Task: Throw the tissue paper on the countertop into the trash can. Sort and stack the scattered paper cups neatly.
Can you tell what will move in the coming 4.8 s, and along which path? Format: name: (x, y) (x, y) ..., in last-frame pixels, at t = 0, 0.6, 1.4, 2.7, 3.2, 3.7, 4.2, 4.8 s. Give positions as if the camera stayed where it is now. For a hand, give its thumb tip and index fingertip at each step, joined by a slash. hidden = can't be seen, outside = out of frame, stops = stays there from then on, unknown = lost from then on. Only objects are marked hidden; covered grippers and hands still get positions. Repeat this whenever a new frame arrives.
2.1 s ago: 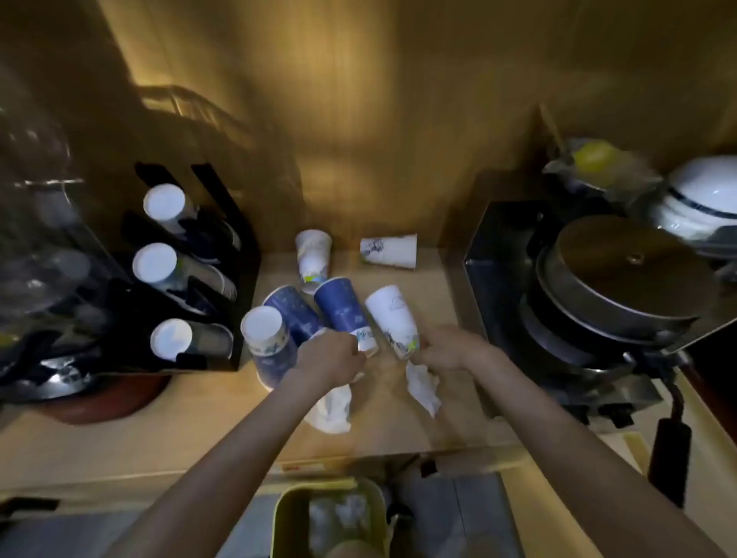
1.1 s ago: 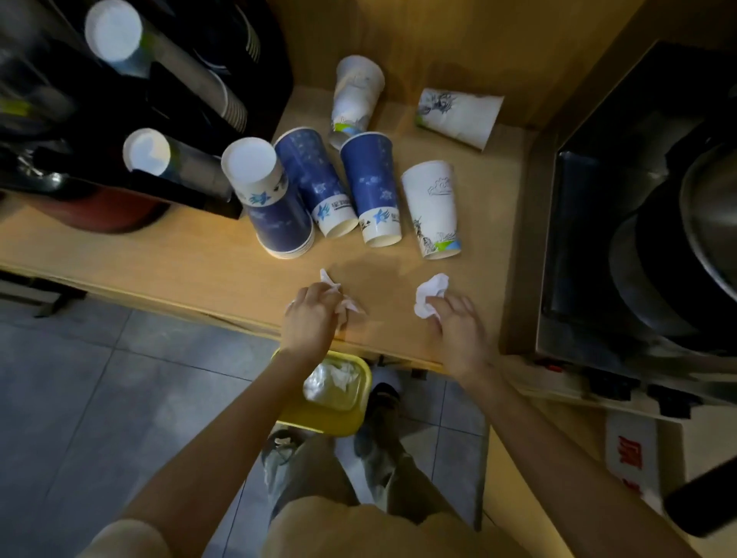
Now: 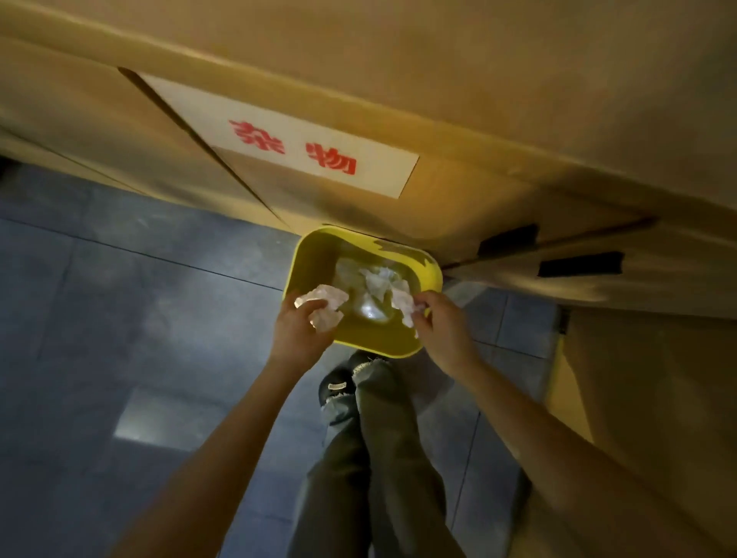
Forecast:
large crumpled white tissue: (324, 306) (345, 284) (343, 311) hidden hidden hidden hidden hidden
small crumpled white tissue: (405, 305) (379, 283) (392, 311) hidden hidden hidden hidden hidden
left hand: (332, 328)/(325, 303) (343, 300)/(336, 284) (387, 180)/(373, 212) outside outside outside unknown
right hand: (416, 308)/(412, 300) (383, 298)/(381, 286) (441, 176)/(439, 207) outside outside outside outside outside

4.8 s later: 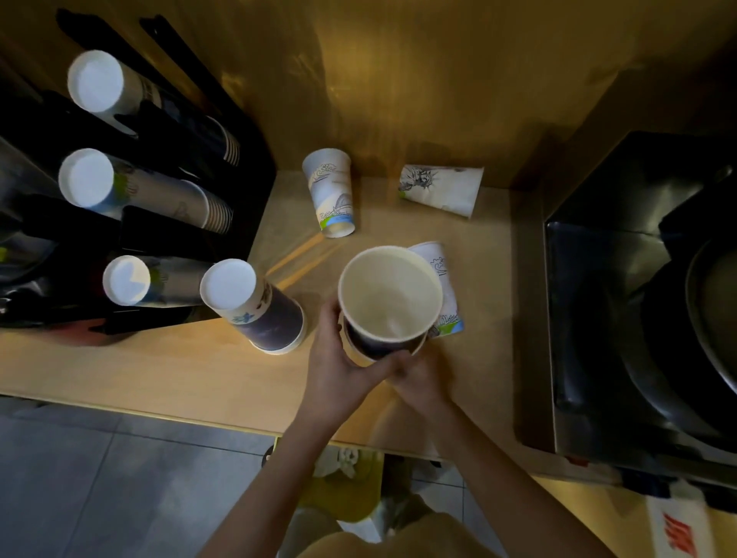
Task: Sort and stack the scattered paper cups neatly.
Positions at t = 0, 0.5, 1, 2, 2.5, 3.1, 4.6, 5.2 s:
blue paper cup: (388, 305) (386, 321) (383, 316) stops
blue paper cup: (383, 349) (384, 345) (371, 337) hidden hidden hidden hidden hidden
white printed paper cup: (442, 288) (442, 288) (442, 288) (422, 278) (427, 198) (420, 220) (425, 232) (414, 222)
white printed paper cup: (330, 191) (330, 191) (330, 191) (329, 173) (337, 182) (346, 146) (476, 166) (463, 129)
left hand: (411, 354)/(362, 291) (410, 364)/(367, 287) (396, 371)/(349, 268) (346, 215)/(321, 177) (356, 216)/(323, 208) (396, 206)/(383, 173) (491, 192)/(470, 150) (452, 145)/(437, 137)
right hand: (373, 359)/(393, 324) (378, 366)/(394, 340) (433, 317)/(430, 297) (397, 274)/(439, 258) (409, 230)/(444, 181) (395, 251)/(431, 203) (398, 254)/(436, 204) (397, 251)/(429, 211)

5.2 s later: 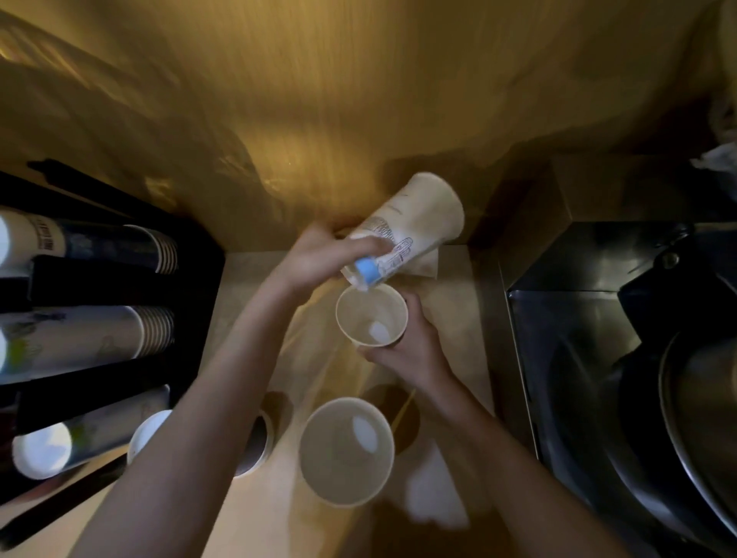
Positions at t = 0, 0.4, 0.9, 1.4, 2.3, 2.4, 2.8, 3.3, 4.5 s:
blue paper cup: (346, 451) (346, 451) (346, 451) (346, 451) (346, 451) (346, 451) (346, 451) (346, 451) (367, 444)
white printed paper cup: (372, 315) (387, 325) (373, 335) (365, 334) (362, 330) (363, 332) (351, 329) (360, 335) (349, 355)
white printed paper cup: (405, 228) (346, 266) (375, 308) (370, 305) (369, 304) (371, 311) (346, 311) hidden hidden
white printed paper cup: (421, 265) (421, 265) (421, 265) (421, 265) (422, 219) (393, 237) (363, 282) (357, 311) (351, 324)
left hand: (396, 250)/(381, 231) (384, 327)/(361, 275) (388, 352)/(368, 285) (376, 352)/(350, 277) (381, 350)/(354, 275) (381, 351)/(354, 277) (384, 351)/(357, 278) (384, 349)/(357, 281) (394, 504)/(359, 368)
right hand: (358, 350)/(387, 298) (358, 349)/(388, 294) (357, 351)/(389, 293) (425, 293)/(421, 292) (467, 218)/(452, 221) (442, 228)/(441, 222) (368, 309)/(409, 231) (361, 331)/(387, 278) (345, 346)/(380, 264)

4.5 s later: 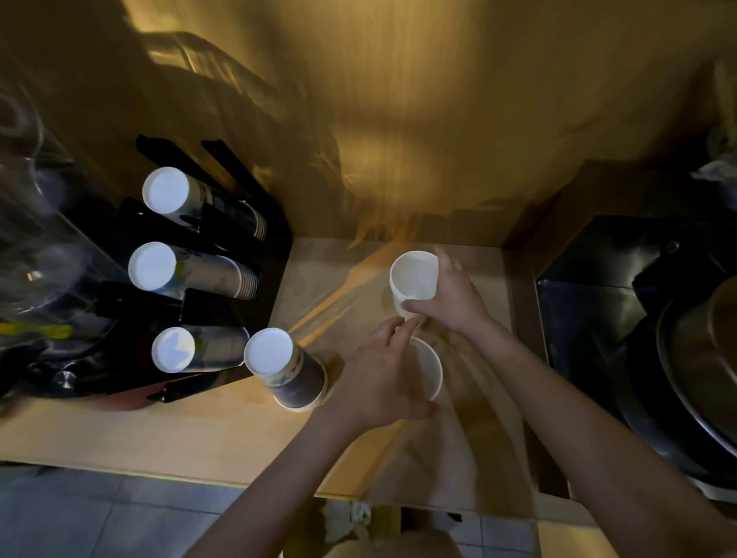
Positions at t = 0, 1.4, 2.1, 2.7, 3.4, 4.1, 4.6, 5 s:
blue paper cup: (421, 368) (358, 326) (358, 326) (358, 326) (358, 326) (358, 326) hidden hidden
white printed paper cup: (407, 308) (455, 355) stops
white printed paper cup: (415, 278) (464, 331) stops
blue paper cup: (284, 368) (284, 368) (281, 374) (328, 335) (420, 304) (431, 263) (374, 309) (351, 320)
blue paper cup: hidden hidden hidden hidden (279, 350) (294, 412) (289, 421) (309, 424)
left hand: (442, 411)/(419, 312) (297, 354)/(298, 333) (268, 391)/(280, 387) (243, 331)/(269, 321) (231, 331)/(252, 327) (236, 405)/(259, 398) (231, 416)/(252, 410) (247, 400)/(267, 397)
right hand: (402, 304)/(434, 244) (344, 321)/(336, 285) (255, 383)/(280, 326) (379, 310)/(387, 291) (479, 283)/(479, 272) (369, 327)/(397, 287) (359, 350)/(403, 288) (353, 362)/(368, 319)

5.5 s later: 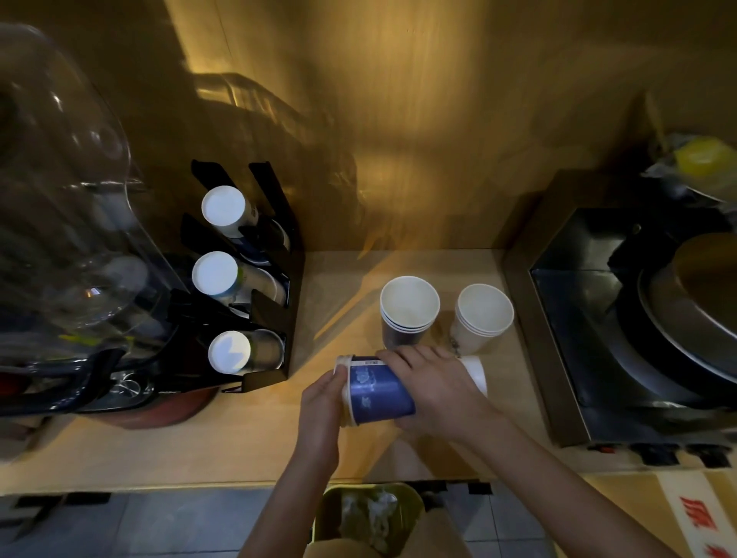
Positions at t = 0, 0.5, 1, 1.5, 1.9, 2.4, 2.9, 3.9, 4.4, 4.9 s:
white printed paper cup: (472, 334) (472, 334) (472, 334) (472, 334) (472, 334) (472, 334) (472, 334) (498, 335) (486, 334) (518, 331)
blue paper cup: (403, 388) (459, 315) (432, 279) (410, 298) stops
nested white printed paper cups: hidden (341, 384) (350, 400) (378, 397) (440, 385) (506, 319) (518, 257) (490, 305) (483, 305) (515, 280)
left hand: (346, 364)/(364, 363) (286, 373)/(301, 364) (292, 391)/(309, 383) (325, 383)/(342, 380) (406, 346)/(424, 350) (481, 284)/(493, 313) (562, 253)/(544, 262) (513, 328)/(492, 339) (497, 332)/(482, 290) (541, 304)/(512, 264)
right hand: (393, 412)/(375, 347) (456, 362)/(469, 286) (403, 307)/(453, 262) (407, 322)/(450, 269) (446, 417)/(439, 341) (510, 365)/(523, 298) (488, 305)/(514, 259) (479, 341)/(506, 296) (471, 347)/(483, 316) (509, 337)/(518, 300)

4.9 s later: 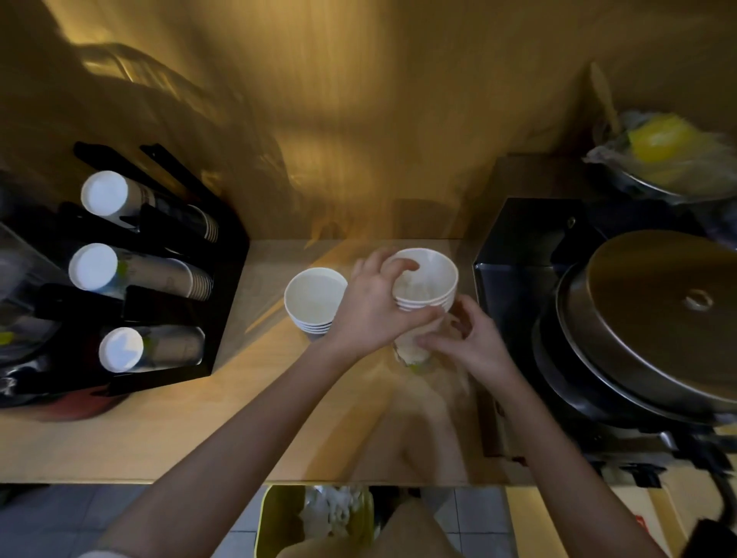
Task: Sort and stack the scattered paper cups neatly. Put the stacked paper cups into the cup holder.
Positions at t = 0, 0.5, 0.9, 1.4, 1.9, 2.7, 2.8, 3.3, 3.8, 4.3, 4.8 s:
blue paper cup: (316, 329) (316, 329) (316, 329) (316, 329) (316, 329) (316, 329) (316, 329) (316, 329) (316, 329) (331, 337) (335, 324)
white printed paper cup: (417, 337) (252, 271) (42, 305) (39, 327) (36, 333) (67, 354) (78, 354) (113, 343) (123, 347) stops
nested white printed paper cups: (423, 280) (248, 179) outside outside (19, 366) hidden hidden hidden hidden hidden hidden
left hand: (440, 308)/(417, 261) (254, 194)/(248, 174) outside outside (20, 331)/(69, 337) (54, 358)/(73, 357) (55, 373)/(64, 370) (115, 348)/(84, 320) (127, 350)/(79, 322) (326, 319)/(281, 250) (335, 311)/(290, 266)
right hand: (415, 342)/(433, 300) (270, 282)/(301, 221) (116, 316)/(135, 281) (73, 330)/(114, 299) outside/(12, 282) (41, 384)/(76, 314) (57, 383)/(97, 313) (111, 369)/(136, 312) (247, 362)/(245, 354) (337, 322)/(306, 330) (338, 298)/(319, 317)

